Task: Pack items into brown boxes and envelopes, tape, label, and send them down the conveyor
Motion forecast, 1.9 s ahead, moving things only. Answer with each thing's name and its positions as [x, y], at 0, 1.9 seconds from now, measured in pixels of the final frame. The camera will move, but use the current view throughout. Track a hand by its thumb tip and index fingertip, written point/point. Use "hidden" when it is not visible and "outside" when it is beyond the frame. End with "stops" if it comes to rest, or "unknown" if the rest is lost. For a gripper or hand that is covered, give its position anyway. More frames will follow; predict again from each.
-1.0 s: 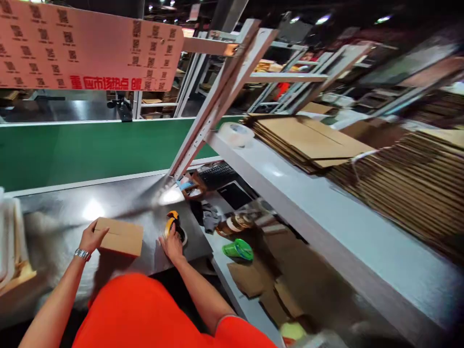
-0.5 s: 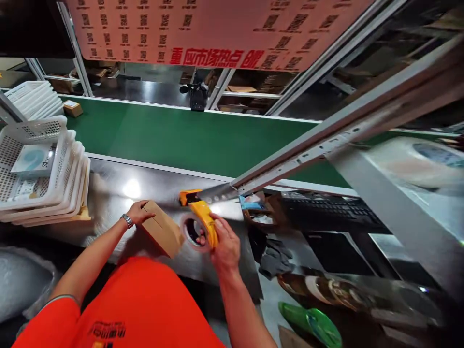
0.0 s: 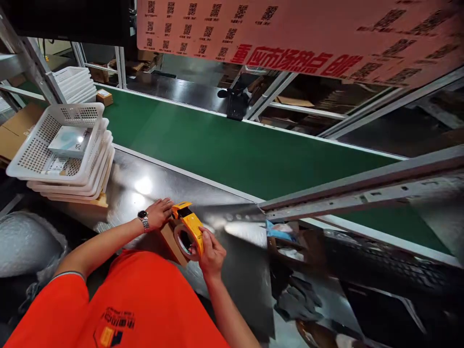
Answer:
left hand: [169, 218]/[173, 213] [162, 201]/[156, 211]
right hand: [204, 230]/[196, 227] [186, 243]/[186, 233]

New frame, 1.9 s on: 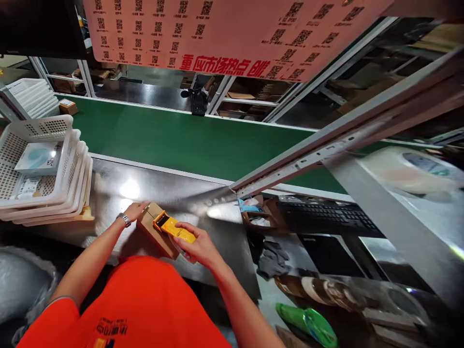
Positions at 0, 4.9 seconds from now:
small brown cardboard box: [157, 232] [148, 219]
yellow tape dispenser: [175, 231] [125, 223]
light blue product box: [38, 158] [95, 166]
left hand: [147, 203]/[143, 214] [133, 223]/[132, 208]
right hand: [174, 237]/[173, 228] [91, 173]/[94, 167]

